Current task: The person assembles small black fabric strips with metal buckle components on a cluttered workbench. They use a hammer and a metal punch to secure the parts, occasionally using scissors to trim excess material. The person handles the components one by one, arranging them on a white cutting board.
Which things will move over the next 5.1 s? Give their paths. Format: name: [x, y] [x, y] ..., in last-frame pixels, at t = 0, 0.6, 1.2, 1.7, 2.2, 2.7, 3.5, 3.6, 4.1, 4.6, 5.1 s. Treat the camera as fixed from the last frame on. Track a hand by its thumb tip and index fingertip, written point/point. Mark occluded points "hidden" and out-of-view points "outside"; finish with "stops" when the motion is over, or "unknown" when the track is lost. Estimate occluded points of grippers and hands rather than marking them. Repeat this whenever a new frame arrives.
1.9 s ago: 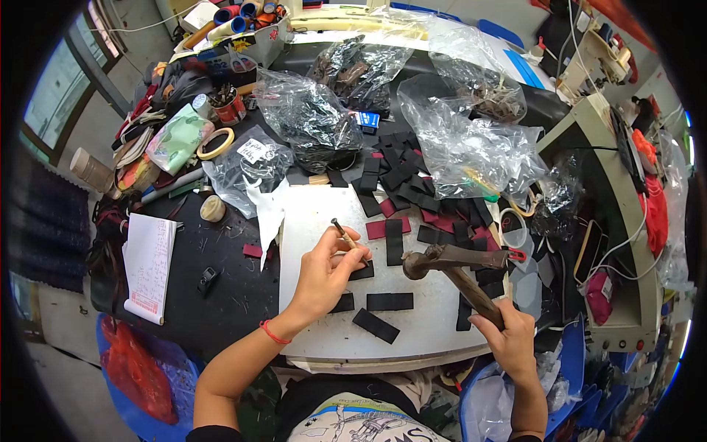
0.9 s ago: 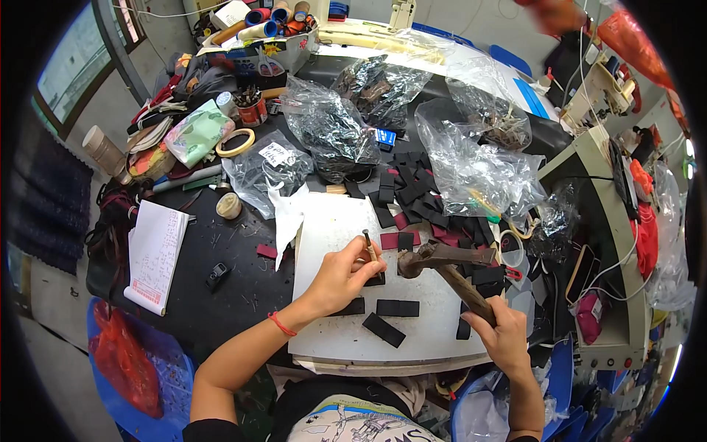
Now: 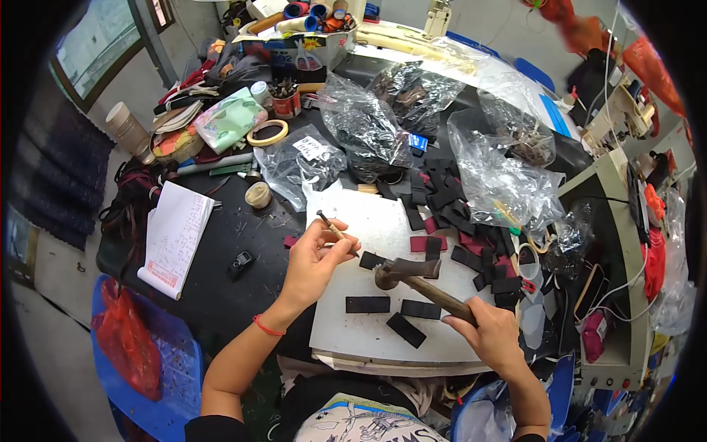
claw hammer with wooden handle: [426, 288] [419, 280] [443, 239] [417, 277] [438, 265] [535, 303] stops
thin metal punch: [334, 229] [350, 230] [352, 231] [354, 231] hidden hidden hidden hidden hidden hidden [292, 252]
clear plastic bag of black buckles: [368, 135] [368, 135] [368, 135] [368, 135] [368, 135] [368, 135] [367, 139] [365, 165] [374, 170] [376, 160] [381, 173]
left hand: [350, 240]/[349, 228] [359, 243]/[360, 233] [373, 256]/[370, 247] [361, 246]/[361, 241] [369, 264]/[370, 249] [296, 236]/[290, 223] [419, 185]/[401, 179] [393, 244]/[376, 234] [354, 216]/[346, 184] [332, 192]/[336, 177] [368, 254]/[384, 246]
right hand: [448, 320]/[470, 316] [441, 314]/[467, 309] [456, 286]/[480, 282] [440, 311]/[468, 309] [451, 297]/[474, 292] [532, 331]/[542, 330] [478, 239]/[480, 227] [439, 237]/[438, 220] [387, 237]/[380, 223] [367, 189]/[365, 181] [391, 266]/[393, 246]

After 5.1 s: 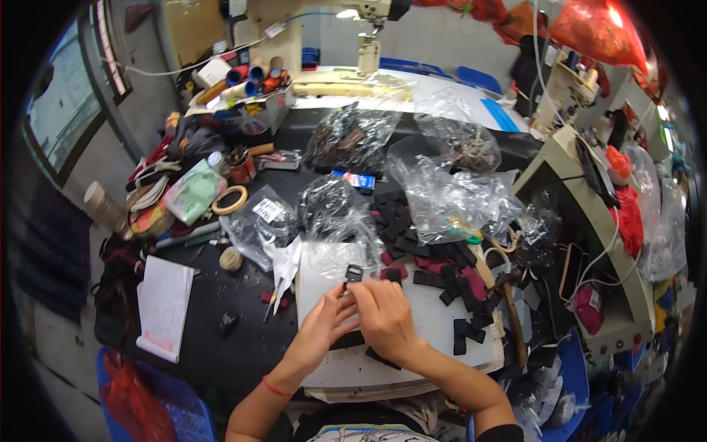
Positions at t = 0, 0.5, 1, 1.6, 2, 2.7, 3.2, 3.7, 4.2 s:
black fabric strip: [348, 340] [348, 340] [348, 340] [348, 340] [348, 340] [358, 342] [357, 332] [362, 335] [360, 328]
black buckle: [353, 275] [309, 265] [339, 335] [357, 328] [359, 375] [438, 320] [363, 340] [367, 342] [370, 328]
left hand: [332, 295]/[347, 284] [296, 273]/[296, 271] [327, 324]/[336, 348] [350, 337]/[360, 330] [348, 369]/[351, 374] [351, 346]/[356, 331] [344, 330]/[352, 322] [349, 333]/[355, 324] [346, 339]/[341, 313]
right hand: [355, 301]/[352, 283] [334, 289]/[335, 264] [353, 344]/[355, 328] [362, 348]/[367, 333] [369, 385]/[367, 366] [429, 332]/[437, 320] [364, 347]/[366, 335] [369, 339]/[368, 327] [373, 335]/[385, 317]

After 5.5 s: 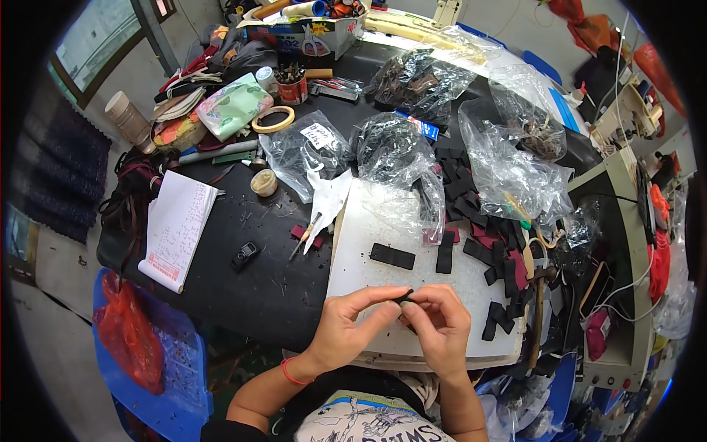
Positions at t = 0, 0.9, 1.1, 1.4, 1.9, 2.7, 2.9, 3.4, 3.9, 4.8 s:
black fabric strip: [403, 297] [406, 303] [408, 314] [392, 303] [396, 303] [393, 293] [394, 295] [394, 313] [388, 321] hidden
black buckle: [407, 301] [410, 297] [411, 306] hidden hidden [406, 296] [410, 295] [408, 310] [402, 319] hidden
left hand: [395, 306]/[403, 290] [398, 322]/[402, 295] [398, 307]/[412, 304] [399, 311]/[401, 292] [403, 307]/[404, 294] [382, 299]/[388, 284] [382, 301]/[390, 286] [384, 320]/[395, 295] [383, 324]/[392, 304] [296, 257]/[297, 247]
right hand: [403, 308]/[408, 296] [418, 304]/[421, 292] [418, 308]/[418, 291] [412, 311]/[414, 289] [416, 299]/[415, 290] [404, 297]/[414, 297] [405, 295]/[417, 299] [414, 318]/[421, 292] [413, 318]/[405, 299] [409, 276]/[414, 253]

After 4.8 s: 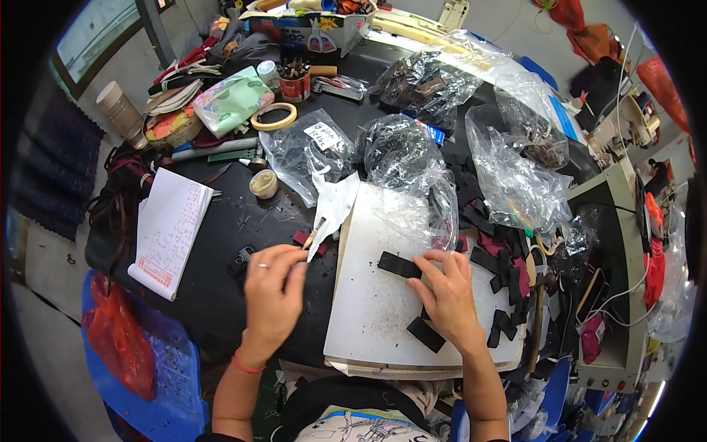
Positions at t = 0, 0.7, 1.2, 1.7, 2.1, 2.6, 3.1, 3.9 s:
clear plastic bag of black buckles: [405, 164] [399, 156] [401, 147] [395, 145] [394, 152] [412, 165] [414, 156] [401, 151]
left hand: [297, 265]/[299, 255] [388, 218]/[401, 205] [370, 179]/[385, 152] [371, 196]/[383, 164] [394, 242]/[395, 212] [407, 270]/[430, 295] [457, 228]/[463, 191] [396, 174]/[380, 180]
right hand: [414, 284]/[419, 261] [422, 234]/[417, 214] [413, 197]/[420, 158] [400, 171]/[402, 170] [409, 175]/[416, 170] [430, 298]/[438, 282] [425, 289]/[432, 276] [448, 160]/[448, 161]

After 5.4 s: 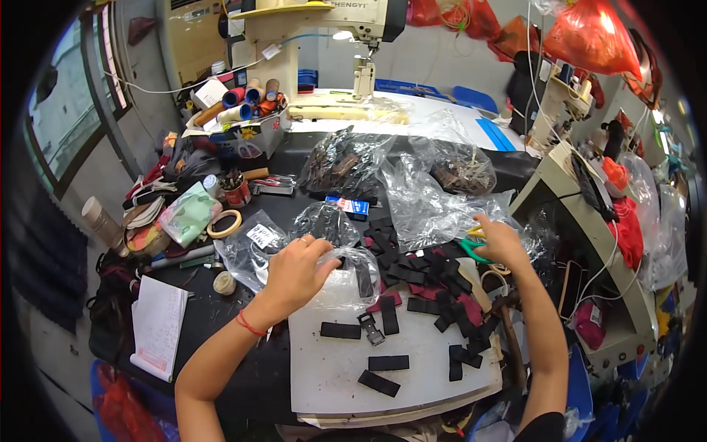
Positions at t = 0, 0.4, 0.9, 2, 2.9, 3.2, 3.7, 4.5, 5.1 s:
clear plastic bag of black buckles: [334, 243] [326, 236] [319, 235] [317, 241] [317, 241] [317, 241] [317, 241] [321, 232] [321, 230]
scissors with green and yellow handles: [473, 243] [476, 278] [368, 269] [349, 254] [477, 334] [327, 358] [500, 286] [507, 292] [507, 292]
strip of clear plastic: hidden hidden hidden [255, 259] [271, 257] [243, 354] hidden hidden hidden
left hand: [334, 263]/[328, 251] [333, 255]/[327, 252] [318, 260]/[315, 254] [236, 267]/[232, 264] [251, 314]/[232, 277] [252, 319]/[256, 319] [246, 331]/[253, 318] [308, 267]/[307, 241] [321, 249]/[320, 241]
right hand: [476, 252]/[474, 222] [464, 307]/[472, 258] [363, 295]/[365, 252] [339, 305]/[335, 243] [477, 334]/[449, 328] [315, 339]/[307, 358] [486, 297]/[499, 272] [354, 261]/[342, 242] [360, 285]/[352, 265]

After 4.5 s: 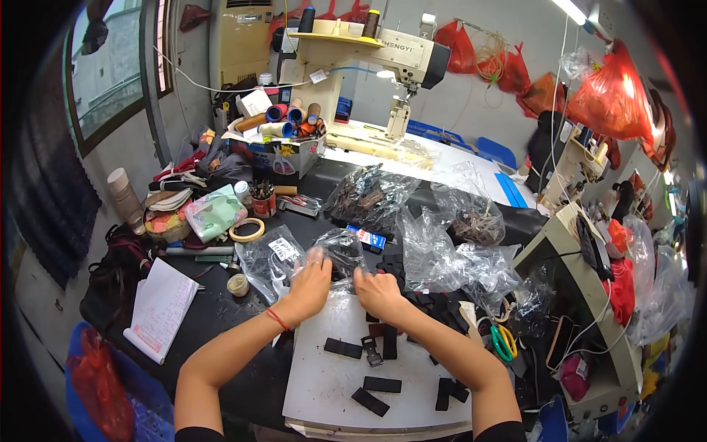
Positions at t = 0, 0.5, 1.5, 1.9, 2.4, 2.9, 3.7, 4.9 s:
black fabric strip: [344, 348] [344, 348] [344, 348] [344, 348] [344, 348] [344, 348] [321, 353] [352, 374]
black buckle: hidden hidden [336, 398] [336, 382] [341, 412] [343, 414] [380, 380] [371, 378]
left hand: [320, 286]/[323, 263] [335, 273]/[335, 265] [326, 385]/[324, 403] [341, 383]/[353, 379] [332, 412]/[339, 421] [337, 410]/[345, 423] [326, 354]/[315, 356] [344, 381]/[346, 360]
right hand: [362, 289]/[354, 270] [369, 310]/[365, 291] [349, 407]/[352, 393] [338, 410]/[347, 399] [351, 417]/[350, 406] [354, 421]/[353, 407] [374, 392]/[382, 380] [368, 387]/[381, 379]

